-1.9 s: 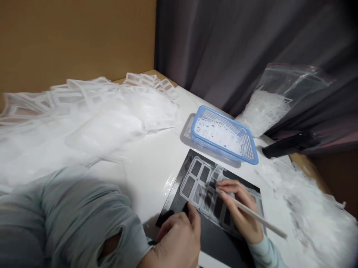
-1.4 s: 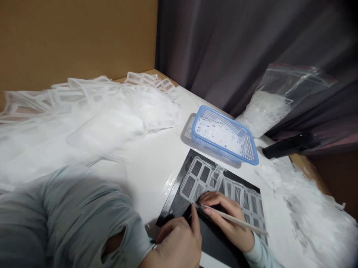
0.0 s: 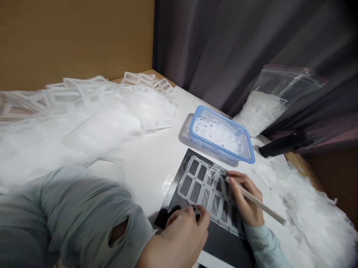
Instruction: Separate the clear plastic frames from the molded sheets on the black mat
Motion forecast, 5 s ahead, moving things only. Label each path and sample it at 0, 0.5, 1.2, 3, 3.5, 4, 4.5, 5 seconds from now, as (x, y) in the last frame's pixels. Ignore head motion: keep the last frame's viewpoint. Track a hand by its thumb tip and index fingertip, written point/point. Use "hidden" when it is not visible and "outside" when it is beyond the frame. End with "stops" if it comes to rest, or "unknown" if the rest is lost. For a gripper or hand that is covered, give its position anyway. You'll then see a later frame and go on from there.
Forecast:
long metal tweezers: (256, 200) (239, 201) (236, 209) (236, 226) (230, 243) (241, 227) (238, 231) (276, 205)
left hand: (192, 238)/(199, 221) (191, 227)/(198, 210) (194, 250)/(203, 190) (185, 238)/(186, 222) unknown
right hand: (231, 181)/(231, 183) (217, 190)/(216, 191) (213, 196)/(209, 192) (210, 216)/(205, 215) (206, 220)/(202, 219) (213, 210)/(207, 210) (209, 212)/(203, 208) (252, 181)/(249, 178)

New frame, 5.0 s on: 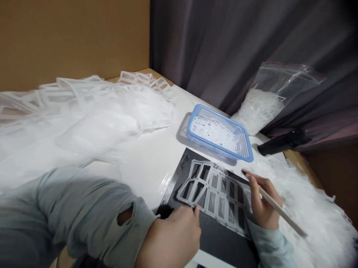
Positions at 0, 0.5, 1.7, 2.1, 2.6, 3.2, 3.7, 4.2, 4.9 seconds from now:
long metal tweezers: (274, 204) (246, 205) (253, 203) (245, 205) (249, 208) (279, 204) (248, 217) (248, 226) (254, 229)
left hand: (179, 228)/(195, 212) (201, 240)/(209, 201) (202, 239)/(205, 206) (203, 239)/(206, 205) (202, 238)/(207, 205) (201, 240)/(208, 204) (177, 243)/(213, 215) (172, 233)/(211, 216) (169, 239)/(210, 217)
right hand: (250, 180)/(247, 176) (222, 193)/(217, 190) (229, 189)/(225, 187) (221, 194)/(217, 192) (231, 187)/(227, 184) (253, 180)/(251, 179) (221, 210)/(222, 218) (220, 215)/(218, 221) (230, 201)/(224, 197)

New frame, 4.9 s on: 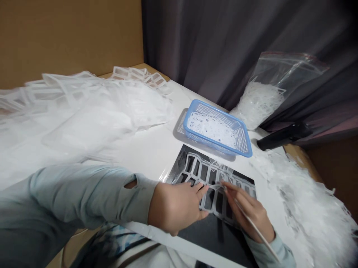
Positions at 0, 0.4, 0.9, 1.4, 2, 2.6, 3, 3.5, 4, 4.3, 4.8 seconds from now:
long metal tweezers: (252, 224) (272, 206) (256, 202) (258, 210) (265, 202) (260, 215) (302, 212) (262, 251) (283, 256) (306, 262) (271, 260)
left hand: (166, 237)/(208, 213) (177, 232)/(206, 213) (208, 235)/(210, 192) (206, 227)/(212, 191) (217, 224)/(223, 195) (214, 219)/(229, 196) (214, 219)/(229, 197) (215, 220)/(230, 191) (215, 219)/(230, 190) (213, 222)/(230, 198) (209, 232)/(230, 222)
right hand: (228, 197)/(222, 193) (242, 183)/(241, 185) (229, 190)/(228, 194) (236, 187)/(232, 184) (241, 189)/(240, 196) (237, 196)/(231, 192) (278, 183)/(275, 182) (230, 220)/(226, 222) (255, 217)/(252, 211) (273, 220)/(268, 218) (241, 226)/(235, 222)

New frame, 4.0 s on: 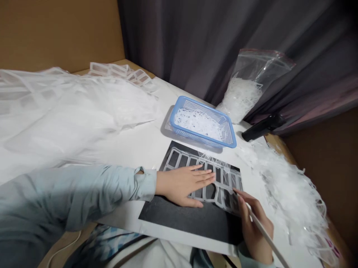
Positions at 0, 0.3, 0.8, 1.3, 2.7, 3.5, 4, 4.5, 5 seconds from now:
long metal tweezers: (262, 229) (280, 231) (253, 234) (285, 236) (271, 206) (292, 199) (263, 195) stops
left hand: (204, 207)/(217, 179) (202, 210)/(218, 187) (198, 220)/(217, 208) stops
right hand: (240, 201)/(237, 196) (255, 201)/(251, 200) (228, 210)/(222, 208) (263, 205)/(260, 201) (243, 191)/(241, 187) (264, 180)/(262, 180) (242, 186)/(238, 186) (243, 188)/(239, 189) (242, 188)/(238, 189)

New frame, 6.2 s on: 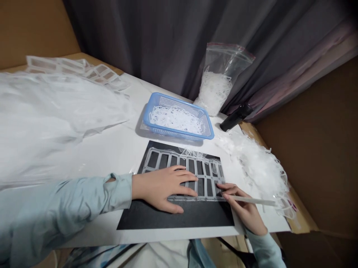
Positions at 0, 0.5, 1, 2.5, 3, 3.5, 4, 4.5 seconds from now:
long metal tweezers: (248, 199) (273, 196) (248, 181) (277, 202) (258, 215) (281, 196) (252, 184) (251, 189)
right hand: (226, 195)/(224, 198) (252, 180)/(251, 179) (231, 175)/(227, 177) (252, 187)/(250, 188) (236, 199)/(231, 195) (258, 181)/(255, 179) (234, 178)/(230, 180) (231, 181)/(229, 181)

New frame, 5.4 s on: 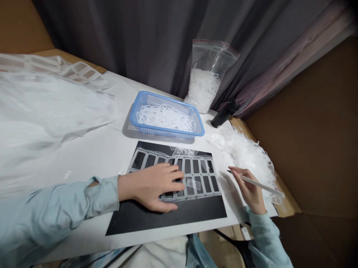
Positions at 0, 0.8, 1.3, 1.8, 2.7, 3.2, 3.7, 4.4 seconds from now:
long metal tweezers: (255, 183) (240, 192) (243, 214) (245, 208) (241, 204) (255, 208) (248, 185) (234, 185)
left hand: (177, 208)/(181, 191) (178, 249)/(197, 205) (177, 243)/(197, 206) (199, 236)/(210, 208) (203, 235)/(211, 208) (202, 234)/(211, 207) (212, 221)/(215, 194) (206, 210)/(206, 185)
right hand: (234, 174)/(231, 171) (221, 190)/(220, 194) (220, 200)/(216, 199) (222, 199)/(218, 198) (219, 199)/(215, 199) (233, 187)/(231, 180) (227, 176)/(224, 175) (215, 182)/(213, 182)

